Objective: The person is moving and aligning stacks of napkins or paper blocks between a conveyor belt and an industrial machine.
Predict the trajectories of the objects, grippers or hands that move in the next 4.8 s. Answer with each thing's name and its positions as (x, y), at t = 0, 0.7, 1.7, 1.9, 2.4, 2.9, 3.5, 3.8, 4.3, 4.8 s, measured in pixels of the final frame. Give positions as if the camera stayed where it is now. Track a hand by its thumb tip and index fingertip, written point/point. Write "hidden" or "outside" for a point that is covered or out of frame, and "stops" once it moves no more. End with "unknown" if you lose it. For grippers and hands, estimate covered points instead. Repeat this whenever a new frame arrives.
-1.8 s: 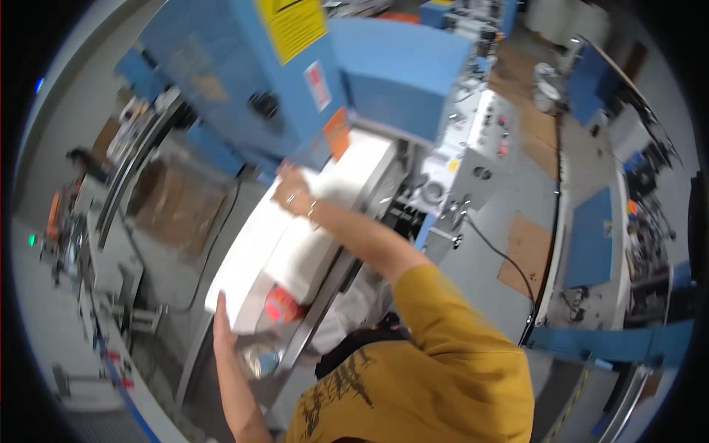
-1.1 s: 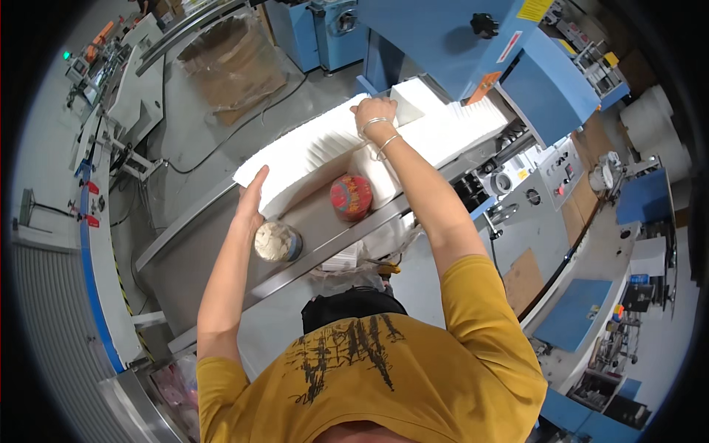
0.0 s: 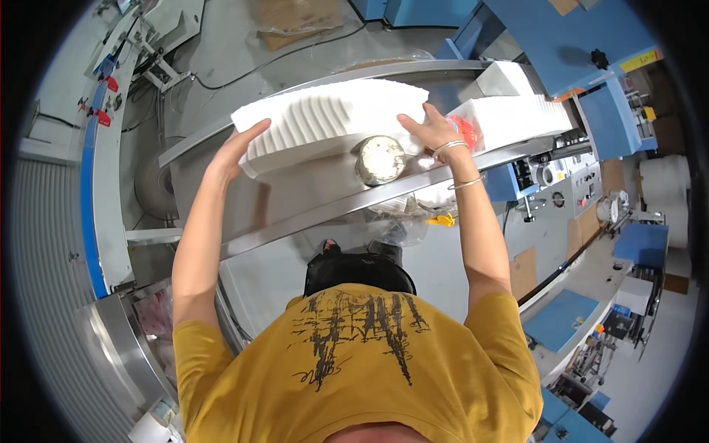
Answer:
long stack of white napkins: (330, 120) (338, 113) (344, 123) (345, 117) (290, 146) (298, 148) (194, 187) (124, 310) (133, 360) (138, 363)
can with cream-colored top: (381, 161) (375, 156) (481, 83) (479, 85) (479, 85) (479, 85) hidden hidden hidden hidden
left hand: (266, 122)/(259, 119) (282, 109)/(272, 111) (274, 118)/(261, 120) (273, 113)/(268, 115) (224, 154)/(224, 154) (250, 164)/(237, 156) (160, 238)/(153, 219) (122, 347)/(126, 336) (137, 386)/(156, 387) (156, 412)/(162, 407)
right hand: (398, 120)/(426, 106) (355, 167)/(382, 137) (452, 85)/(466, 93) (418, 107)/(437, 126) (381, 102)/(372, 114) (358, 117)/(350, 116) (246, 127)/(244, 106) (114, 269)/(115, 251) (113, 319)/(108, 321) (109, 322)/(111, 315)

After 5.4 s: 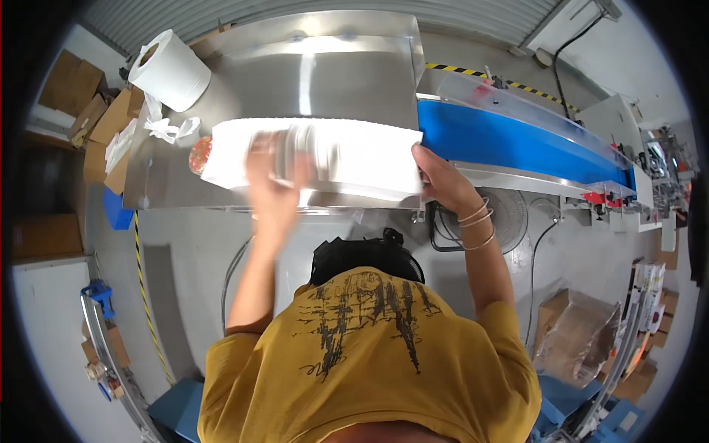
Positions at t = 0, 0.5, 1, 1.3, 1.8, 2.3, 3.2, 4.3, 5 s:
long stack of white napkins: (316, 158) (316, 155) (314, 152) (316, 148) (308, 150) (309, 153) (303, 150) (292, 151) (288, 150)
small white napkin bundle: hidden hidden (425, 145) (450, 136) (527, 137) (527, 137) (527, 137) hidden hidden
small white napkin bundle: hidden hidden hidden hidden (447, 131) (491, 129) (584, 146) (584, 146) hidden
small white napkin bundle: hidden hidden hidden hidden hidden hidden (458, 116) (619, 144) (619, 144)
small white napkin bundle: hidden hidden hidden hidden hidden hidden hidden (423, 118) (488, 127)
left hand: (308, 160)/(280, 135) (398, 178)/(399, 150) (398, 180)/(405, 159) (389, 178)/(391, 151) (385, 181)/(393, 157) (373, 178)/(374, 152) (385, 176)/(378, 155) (368, 176)/(371, 156) (359, 174)/(360, 154)
right hand: (413, 153)/(404, 152) (409, 156)/(406, 133) (416, 160)/(406, 140) (447, 121)/(442, 120) (424, 158)/(417, 134) (491, 123)/(503, 125) (392, 161)/(387, 138) (466, 127)/(479, 109) (478, 122)/(493, 113)

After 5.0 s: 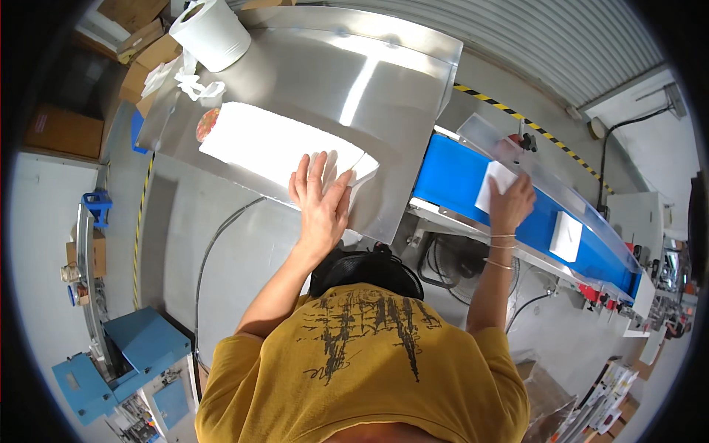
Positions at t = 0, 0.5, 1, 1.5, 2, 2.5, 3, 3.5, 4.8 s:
long stack of white napkins: (282, 147) (280, 146) (275, 143) (275, 142) (271, 141) (269, 141) (271, 146) (269, 140) (263, 137)
small white napkin bundle: (498, 188) (627, 277) (627, 277) (627, 277) (627, 277) (627, 277) (627, 277) hidden hidden
small white napkin bundle: (363, 169) (435, 176) (603, 257) (603, 257) (603, 257) (603, 257) (603, 257) (603, 257) hidden
small white napkin bundle: hidden hidden (355, 173) (482, 182) (541, 217) (541, 217) (541, 217) (541, 217) hidden
small white napkin bundle: hidden hidden hidden hidden (373, 172) (474, 183) stops
small white napkin bundle: hidden hidden hidden hidden hidden (262, 148) (405, 173) (598, 249) (598, 249)
small white napkin bundle: hidden hidden hidden hidden hidden hidden hidden (312, 150) (567, 222)
left hand: (344, 192)/(349, 173) (335, 187)/(339, 166) (334, 191)/(344, 174) (327, 183)/(330, 164) (325, 182)/(325, 164) (317, 182)/(324, 166) (303, 176)/(306, 156) (307, 180)/(317, 161) (295, 168)/(295, 145)
right hand: (494, 177)/(514, 173) (455, 162)/(456, 164) (378, 184)/(377, 155) (492, 172)/(502, 176) (384, 170)/(385, 155) (454, 171)/(473, 153) (387, 159)/(394, 152) (423, 166)/(438, 146) (449, 171)/(453, 159)

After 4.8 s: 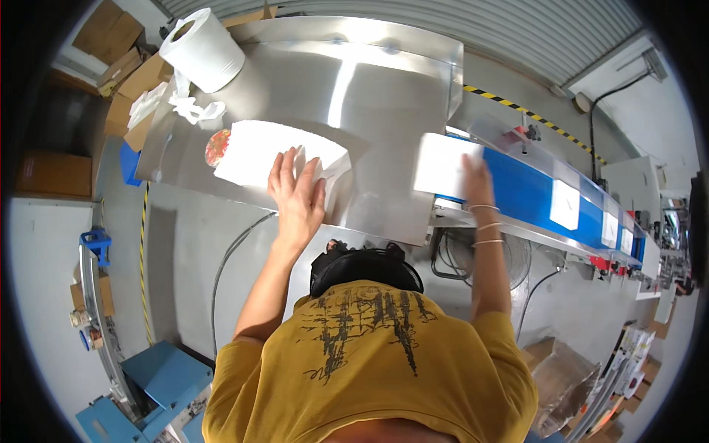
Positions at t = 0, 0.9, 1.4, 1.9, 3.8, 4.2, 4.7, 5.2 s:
long stack of white napkins: (282, 157) (278, 156) (272, 155) (275, 157) (262, 151) stops
small white napkin bundle: (446, 166) (550, 192) (550, 192) (550, 192) hidden hidden hidden hidden
small white napkin bundle: hidden (461, 164) (489, 172) (489, 172) (489, 172) hidden hidden hidden
small white napkin bundle: hidden hidden (323, 153) (475, 166) (609, 221) (609, 221) hidden hidden
small white napkin bundle: hidden hidden hidden hidden (257, 135) (403, 153) (552, 192) (552, 192)
small white napkin bundle: hidden hidden hidden hidden hidden hidden (256, 138) (458, 159)
left hand: (319, 185)/(317, 162) (308, 184)/(310, 163) (314, 188)/(314, 172) (301, 184)/(307, 167) (287, 178)/(292, 162) (275, 172)/(273, 152) (279, 175)/(284, 161) (266, 172)/(267, 152)
right hand: (458, 168)/(461, 156) (469, 161)/(477, 158) (347, 175)/(339, 152) (481, 159)/(505, 153) (374, 165)/(378, 138) (437, 152)/(434, 153) (319, 164)/(314, 136) (473, 159)/(486, 154)

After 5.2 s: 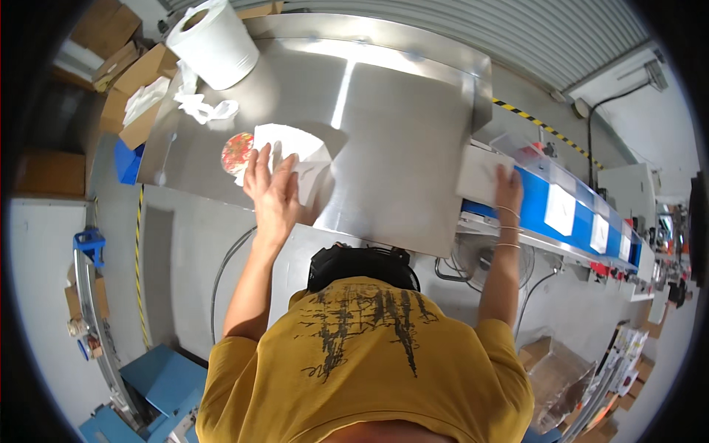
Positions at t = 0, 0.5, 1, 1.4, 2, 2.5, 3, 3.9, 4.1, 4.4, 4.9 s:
long stack of white napkins: (288, 158) (284, 153) (286, 157) (281, 147) (283, 155) (277, 145) (278, 157) hidden hidden hidden hidden
small white napkin bundle: (484, 174) (604, 235) (604, 235) (604, 235) (604, 235) (604, 235) (604, 235) hidden hidden hidden hidden
small white napkin bundle: hidden (317, 165) (492, 180) (556, 209) (556, 209) (556, 209) (556, 209) hidden hidden hidden hidden
small white napkin bundle: hidden hidden hidden (292, 157) (496, 182) (630, 248) (630, 248) (630, 248) (630, 248) (630, 248) hidden
small white napkin bundle: hidden hidden hidden hidden hidden (288, 156) (496, 186) (589, 223) stops
small white napkin bundle: hidden hidden hidden hidden hidden hidden hidden (318, 153) (447, 179) (532, 202) (617, 268)
small white napkin bundle: hidden hidden hidden hidden hidden hidden hidden (267, 146) (277, 153) (389, 193) (384, 203)
left hand: (291, 181)/(293, 159) (295, 179)/(299, 164) (282, 176)/(284, 156) (287, 172)/(289, 156) (276, 171)/(277, 152) (287, 172)/(265, 143) (267, 170)/(265, 150) (263, 165)/(254, 145) (265, 166)/(261, 153) (366, 193)/(366, 177) (368, 204)/(364, 185)
right hand: (491, 171)/(503, 166) (329, 168)/(326, 139) (501, 179)/(517, 170) (318, 164)/(314, 139) (508, 175)/(528, 170) (314, 160)/(311, 135) (503, 183)/(518, 177) (344, 157)/(344, 147) (452, 165)/(454, 168) (513, 187)/(532, 179) (396, 200)/(392, 183)

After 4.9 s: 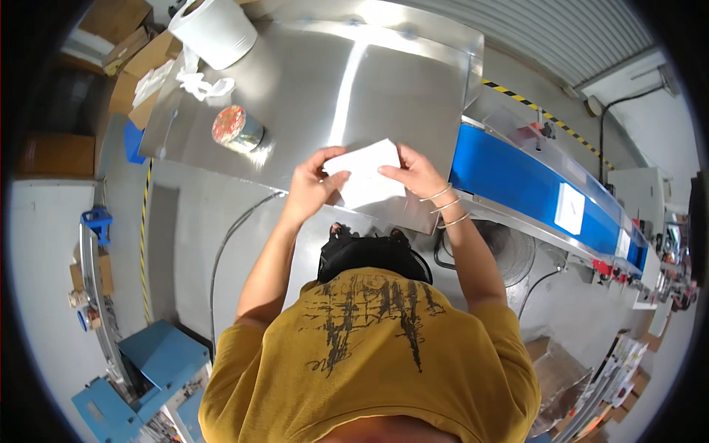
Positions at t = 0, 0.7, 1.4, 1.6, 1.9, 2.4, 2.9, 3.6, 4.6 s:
small white napkin bundle: (366, 174) (381, 160) (388, 173) (389, 174) (391, 182) (404, 203) (400, 176) (428, 172) (594, 223)
left hand: (347, 173)/(344, 155) (349, 150)/(339, 133) (381, 192)/(366, 155) (379, 194)/(360, 156) (376, 198)/(370, 172) (380, 193)/(378, 174) (372, 175)/(382, 174) (408, 169)/(400, 161) (415, 182)/(415, 180)
right hand: (378, 171)/(377, 155) (402, 137)/(400, 119) (397, 194)/(403, 145) (401, 198)/(414, 138) (406, 194)/(406, 163) (425, 179)/(419, 169) (447, 134)/(423, 139) (454, 169)/(444, 159) (478, 244)/(486, 245)

